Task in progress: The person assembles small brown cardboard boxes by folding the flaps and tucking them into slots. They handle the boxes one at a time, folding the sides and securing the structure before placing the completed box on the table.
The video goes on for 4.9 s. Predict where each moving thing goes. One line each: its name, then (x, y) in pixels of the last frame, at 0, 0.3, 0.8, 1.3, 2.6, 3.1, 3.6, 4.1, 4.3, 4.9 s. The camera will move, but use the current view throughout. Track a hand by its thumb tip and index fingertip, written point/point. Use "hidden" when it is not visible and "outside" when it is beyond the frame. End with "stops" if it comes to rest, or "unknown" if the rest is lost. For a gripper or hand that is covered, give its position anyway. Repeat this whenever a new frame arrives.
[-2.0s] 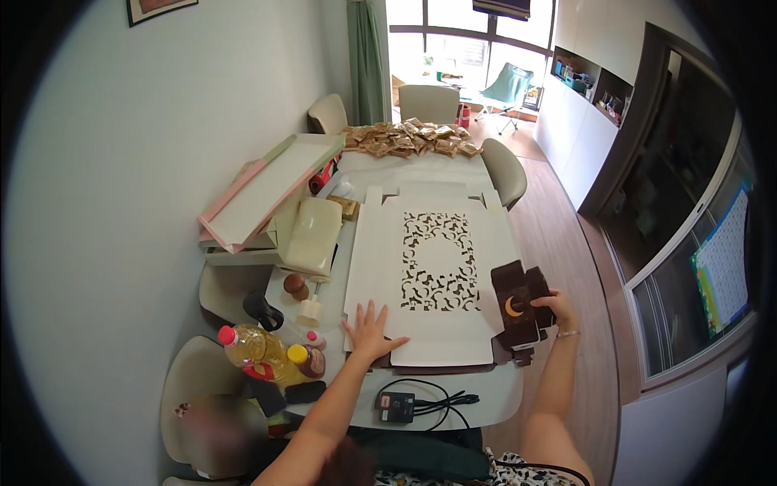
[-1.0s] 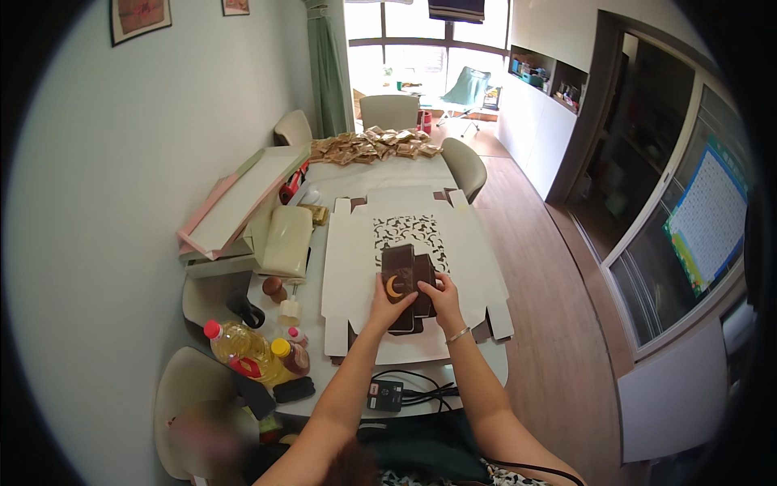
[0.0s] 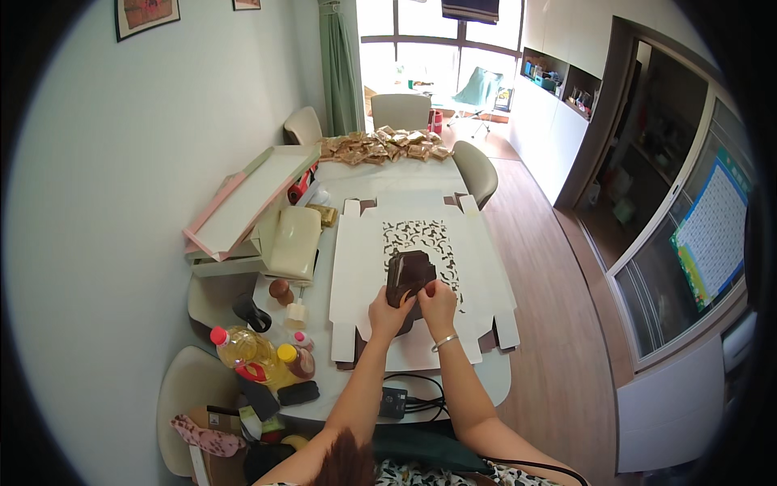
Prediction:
stack of flat brown box blanks: (409, 282) (411, 284) (405, 282) (405, 283) (409, 316) (367, 292) (400, 308) (393, 305) stops
left hand: (414, 299)/(398, 292) (414, 301)/(399, 294) (412, 300)/(396, 294) (411, 301)/(396, 295) (403, 323)/(402, 306) (356, 287)/(360, 285) (410, 303)/(408, 296) (428, 378)/(454, 375) (435, 334)/(453, 326) (267, 232)/(258, 216)
right hand: (422, 290)/(427, 292) (427, 293)/(431, 296) (422, 294)/(426, 295) (421, 295)/(426, 297) (457, 288)/(435, 283) (451, 329)/(449, 304) (444, 317)/(444, 308) (397, 335)/(380, 339) (398, 334)/(381, 337) (391, 306)/(382, 309)

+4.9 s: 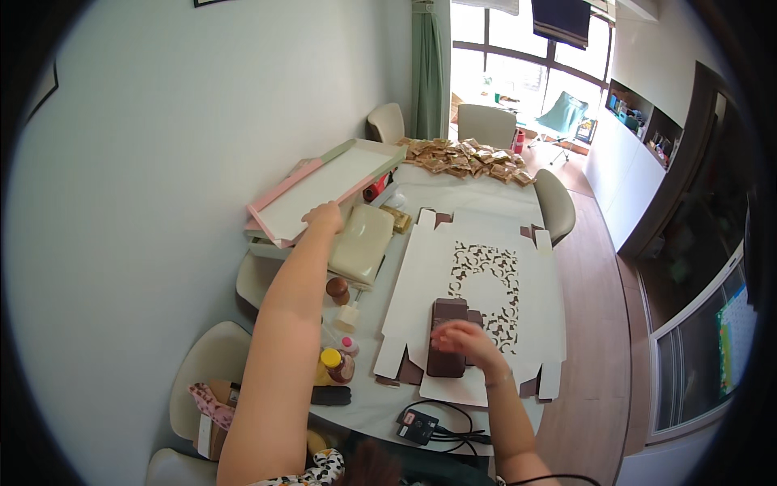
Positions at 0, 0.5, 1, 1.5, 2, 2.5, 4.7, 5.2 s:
stack of flat brown box blanks: (453, 338) (453, 338) (453, 338) (453, 338) (454, 339) (472, 337) (486, 332) (488, 335)
pink and green paper gift bag: (325, 190) (327, 188) (316, 181) (301, 188) (308, 192) stops
left hand: (336, 226)/(329, 208) (298, 240)/(279, 223) (309, 225)/(300, 230) (327, 209)/(321, 203) (452, 333)/(434, 332) (463, 342)/(452, 328) (474, 331)/(467, 310) (479, 345)/(467, 317)
right hand: (448, 331)/(438, 332) (345, 276)/(342, 276) (356, 276)/(354, 277) (421, 298)/(417, 299) (485, 340)/(483, 349) (490, 341)/(493, 344) (497, 328)/(496, 326) (501, 330)/(517, 325)

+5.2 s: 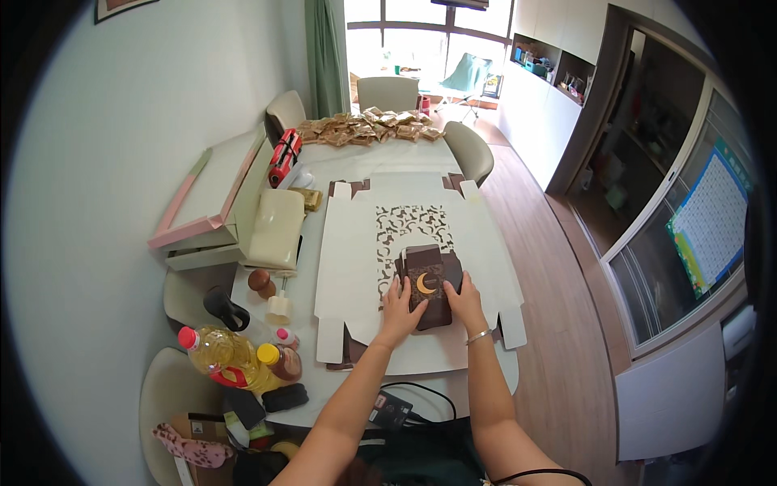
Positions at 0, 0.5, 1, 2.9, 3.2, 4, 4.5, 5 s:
small brown cardboard box: hidden (389, 275) (383, 292) (415, 294) (408, 296) (410, 294) (412, 292) (420, 274)
left hand: (426, 304)/(404, 279) (407, 293)/(366, 256) (360, 281)/(388, 276) (408, 298)/(387, 277) (394, 292)/(386, 277) (425, 317)/(386, 269) (427, 312)/(394, 277) (432, 296)/(398, 250)
right hand: (445, 283)/(460, 275) (395, 312)/(395, 285) (404, 308)/(403, 284) (435, 284)/(426, 277) (425, 292)/(420, 283) (430, 272)/(424, 267) (425, 275)/(420, 268) (443, 246)/(435, 240)

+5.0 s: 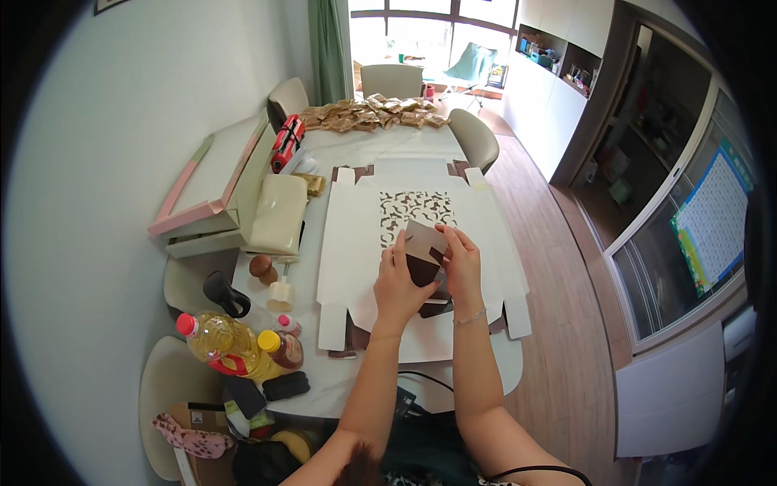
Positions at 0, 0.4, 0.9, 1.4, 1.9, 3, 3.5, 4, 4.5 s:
small brown cardboard box: (422, 260) (416, 272) (415, 256) (418, 278) (416, 281) (408, 231) (399, 221) (395, 228) (402, 242)
left hand: (435, 282)/(401, 235) (427, 290)/(395, 250) (439, 276)/(390, 233) (441, 293)/(390, 259) (433, 299)/(390, 253) (419, 251)/(387, 197) (417, 237)/(377, 194) (411, 242)/(374, 204) (390, 234)/(386, 220)
right hand: (447, 231)/(438, 225) (427, 247)/(418, 245) (428, 236)/(422, 232) (433, 262)/(429, 252) (432, 271)/(429, 260) (423, 223)/(416, 212) (414, 211)/(410, 202) (409, 215)/(404, 208) (415, 219)/(410, 217)

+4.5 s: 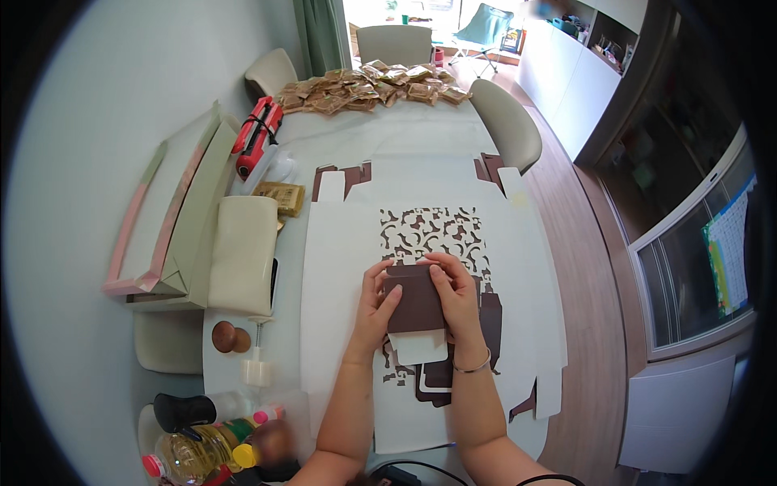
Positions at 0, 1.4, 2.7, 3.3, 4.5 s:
small brown cardboard box: (415, 299) (416, 312) (403, 301) (388, 284) (414, 285)
left hand: (398, 287)/(392, 263) (402, 295)/(396, 269) (383, 282)/(381, 265) (350, 275)/(353, 272) (403, 293)/(384, 254)
right hand: (435, 267)/(426, 261) (429, 282)/(427, 280) (421, 285)/(417, 267) (427, 284)/(423, 253) (422, 276)/(453, 238)

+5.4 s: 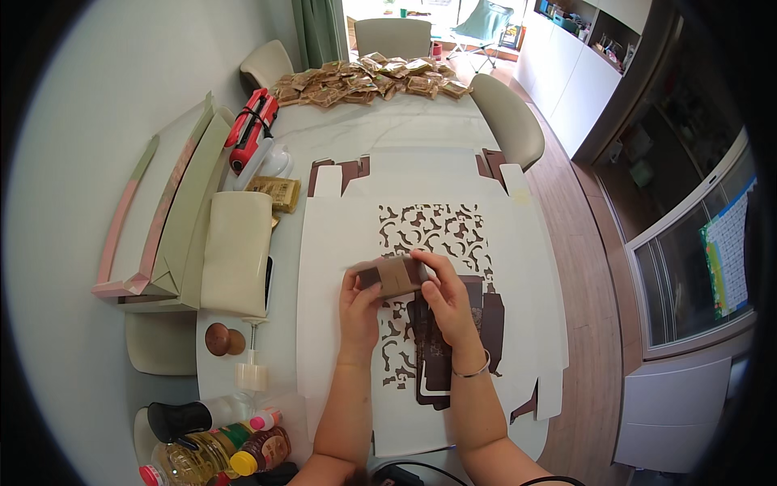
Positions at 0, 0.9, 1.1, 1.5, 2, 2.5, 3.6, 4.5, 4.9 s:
small brown cardboard box: (391, 279) (410, 293) (409, 295) (416, 312) (415, 318) (415, 314) (407, 301) (425, 289) (418, 297)
left hand: (373, 282)/(368, 258) (399, 292)/(375, 254) (392, 286)/(376, 254) (405, 298)/(405, 278) (404, 300)/(399, 268) (404, 298)/(394, 272) (384, 287)/(388, 276) (414, 303)/(398, 259) (416, 311)/(400, 270)
right hand: (418, 284)/(416, 254) (432, 275)/(430, 247) (441, 273)/(433, 245) (444, 264)/(433, 253) (446, 264)/(434, 267) (435, 273)/(433, 263) (420, 283)/(421, 268) (452, 270)/(464, 241) (433, 286)/(432, 262)

